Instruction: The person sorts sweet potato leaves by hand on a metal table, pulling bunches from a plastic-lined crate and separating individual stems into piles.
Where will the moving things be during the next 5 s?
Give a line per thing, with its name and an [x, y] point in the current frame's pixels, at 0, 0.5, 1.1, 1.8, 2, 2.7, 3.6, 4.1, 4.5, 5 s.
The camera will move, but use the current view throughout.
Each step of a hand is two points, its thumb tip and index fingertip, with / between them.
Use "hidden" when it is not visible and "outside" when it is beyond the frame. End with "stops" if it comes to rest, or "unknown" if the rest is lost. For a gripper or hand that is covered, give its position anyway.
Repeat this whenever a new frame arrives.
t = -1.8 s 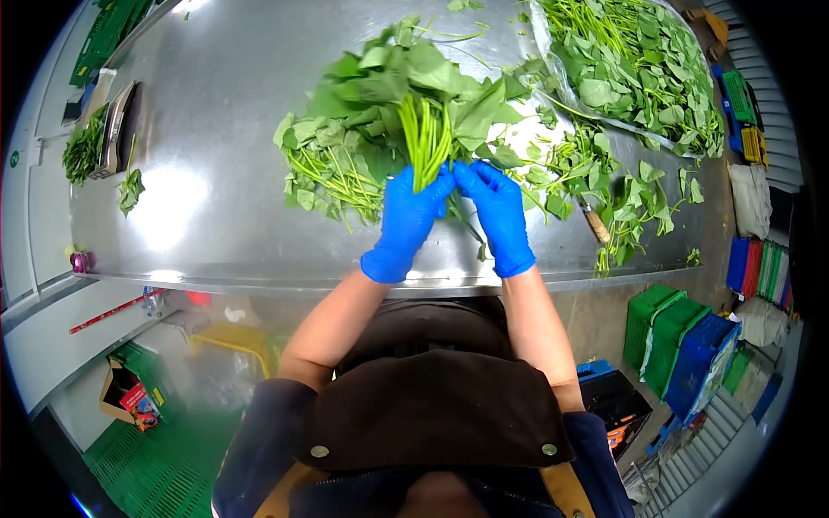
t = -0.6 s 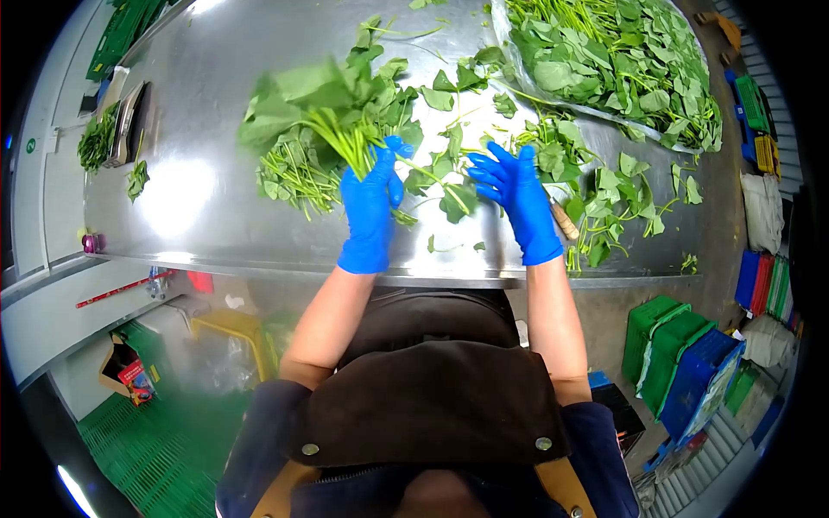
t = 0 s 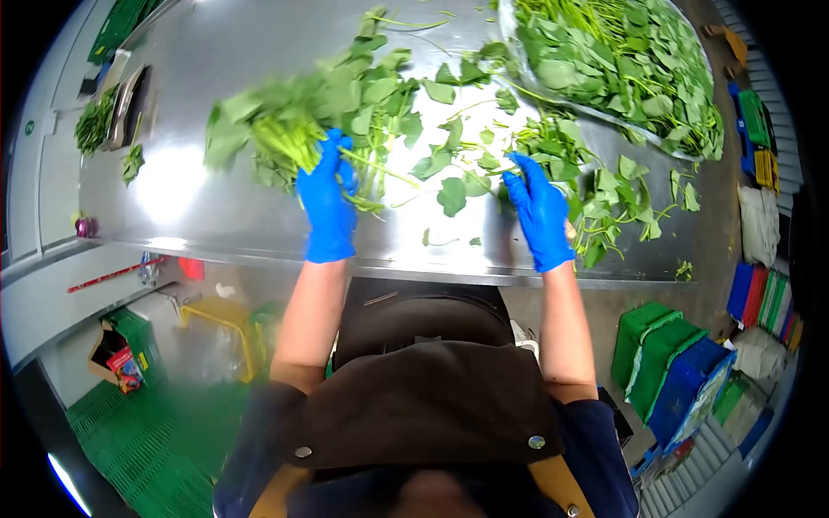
large bunch of sweet potato leaves: [285, 132] [286, 143] [248, 138] [284, 127] [301, 110] [287, 112] [235, 114] [254, 118] [311, 111] [235, 140]
leafy sweet potato sprig: hidden [348, 151] [400, 110] [436, 85] [363, 103] hidden hidden hidden hidden hidden
leafy sweet potato sprig: hidden hidden hidden hidden hidden [372, 113] [378, 128] [426, 114] [360, 116] hidden
left hand: [330, 142]/[335, 134] [308, 173]/[321, 165] [274, 159]/[291, 139] [322, 147]/[336, 134] [352, 148]/[363, 134] [331, 139]/[331, 130] [268, 123]/[275, 110] [291, 142]/[306, 130] [359, 158]/[355, 148] [274, 150]/[277, 138]
right hand: [507, 181]/[512, 169] [330, 210]/[334, 208] [403, 171]/[400, 179] [438, 186]/[429, 191] [390, 204]/[385, 213] [402, 162]/[398, 156] [378, 167]/[388, 178] [400, 169]/[397, 175] [356, 206]/[369, 202] [415, 150]/[408, 139]

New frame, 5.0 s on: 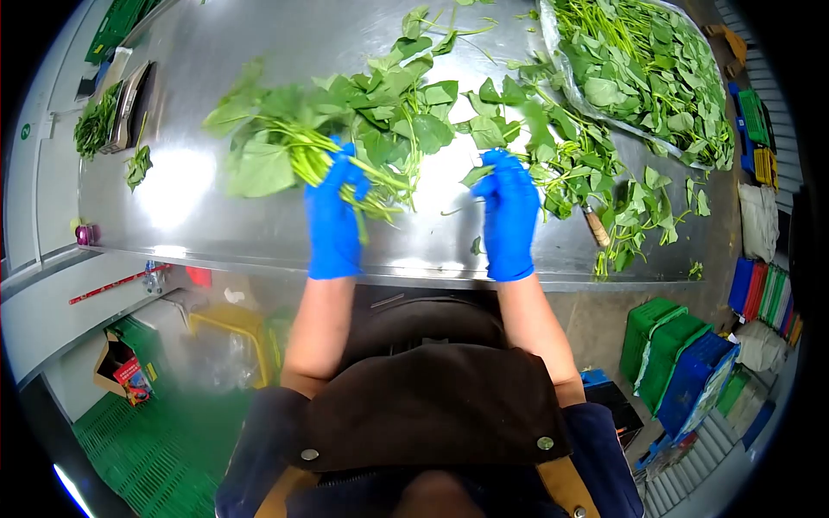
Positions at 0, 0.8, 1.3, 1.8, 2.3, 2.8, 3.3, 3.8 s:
large bunch of sweet potato leaves: [291, 142] [300, 123] [384, 118] [332, 129] [350, 120] [262, 151] [244, 150] [238, 164]
leafy sweet potato sprig: [417, 140] [446, 83] [440, 118] hidden hidden hidden hidden hidden
left hand: [342, 157]/[340, 142] [345, 152]/[346, 149] [440, 174]/[429, 165] [401, 160]/[395, 152] [406, 165]/[401, 158] [281, 158]/[285, 141] [270, 163]/[272, 158] [263, 175]/[265, 185]
right hand: [500, 167]/[490, 155] [453, 165]/[462, 167] [462, 180]/[466, 165] [576, 171]/[567, 157] [455, 197]/[442, 191] [409, 188]/[416, 207] [408, 118]/[400, 127] [357, 191]/[364, 183]

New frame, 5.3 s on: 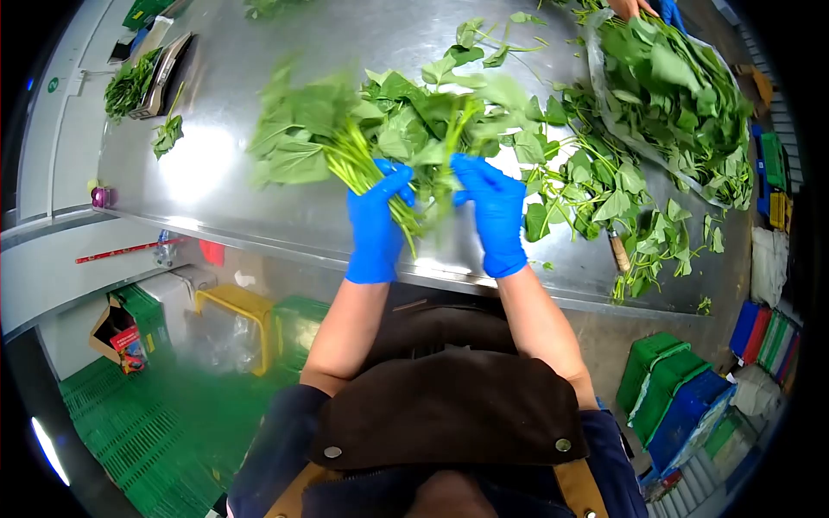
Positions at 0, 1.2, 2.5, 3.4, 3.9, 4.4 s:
large bunch of sweet potato leaves: [334, 142] [410, 119] [358, 137] [263, 187] [256, 188] [252, 195]
leafy sweet potato sprig: [461, 123] [470, 143] hidden hidden hidden hidden
loose handful of sweet potato stems: hidden hidden hidden [372, 134] [372, 119] [438, 95]
left hand: [406, 174]/[391, 167] [462, 169]/[453, 162] [411, 174]/[409, 170] [283, 191]/[298, 177] [290, 188]/[293, 191] [282, 196]/[287, 199]
right hand: [459, 167]/[455, 158] [488, 200]/[472, 193] [524, 204]/[508, 213] [408, 162]/[411, 151] [410, 172]/[421, 154] [459, 146]/[463, 132]

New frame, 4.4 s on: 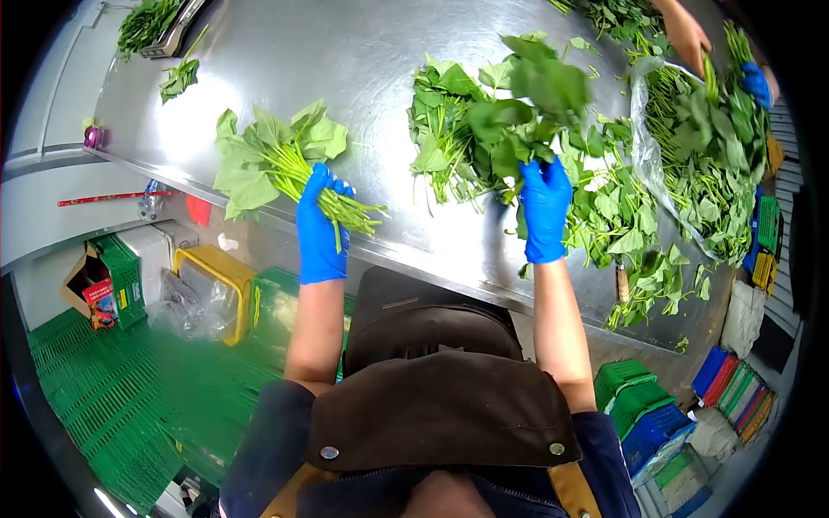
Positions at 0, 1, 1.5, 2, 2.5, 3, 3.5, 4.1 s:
large bunch of sweet potato leaves: [285, 162] [312, 137] [355, 107] [382, 104] [352, 128] [405, 122] [425, 117] [389, 125]
loose handful of sweet potato stems: [528, 110] [561, 146] [599, 182] [617, 203] [618, 215] stops
leafy sweet potato sprig: hidden hidden hidden hidden [472, 204] [552, 160] [490, 123] [465, 121]
left hand: [321, 170]/[324, 174] [351, 148]/[349, 154] [397, 130]/[392, 138] [420, 135]/[418, 137] [388, 155]/[389, 153] [452, 189]/[447, 185] [489, 176]/[479, 167] [458, 178]/[447, 168]
right hand: [521, 160]/[526, 147] [550, 194]/[536, 176] [569, 229]/[556, 202] [582, 238]/[578, 223] [471, 251]/[480, 262] [515, 219]/[514, 203] [516, 220]/[521, 208] [506, 184]/[507, 175]

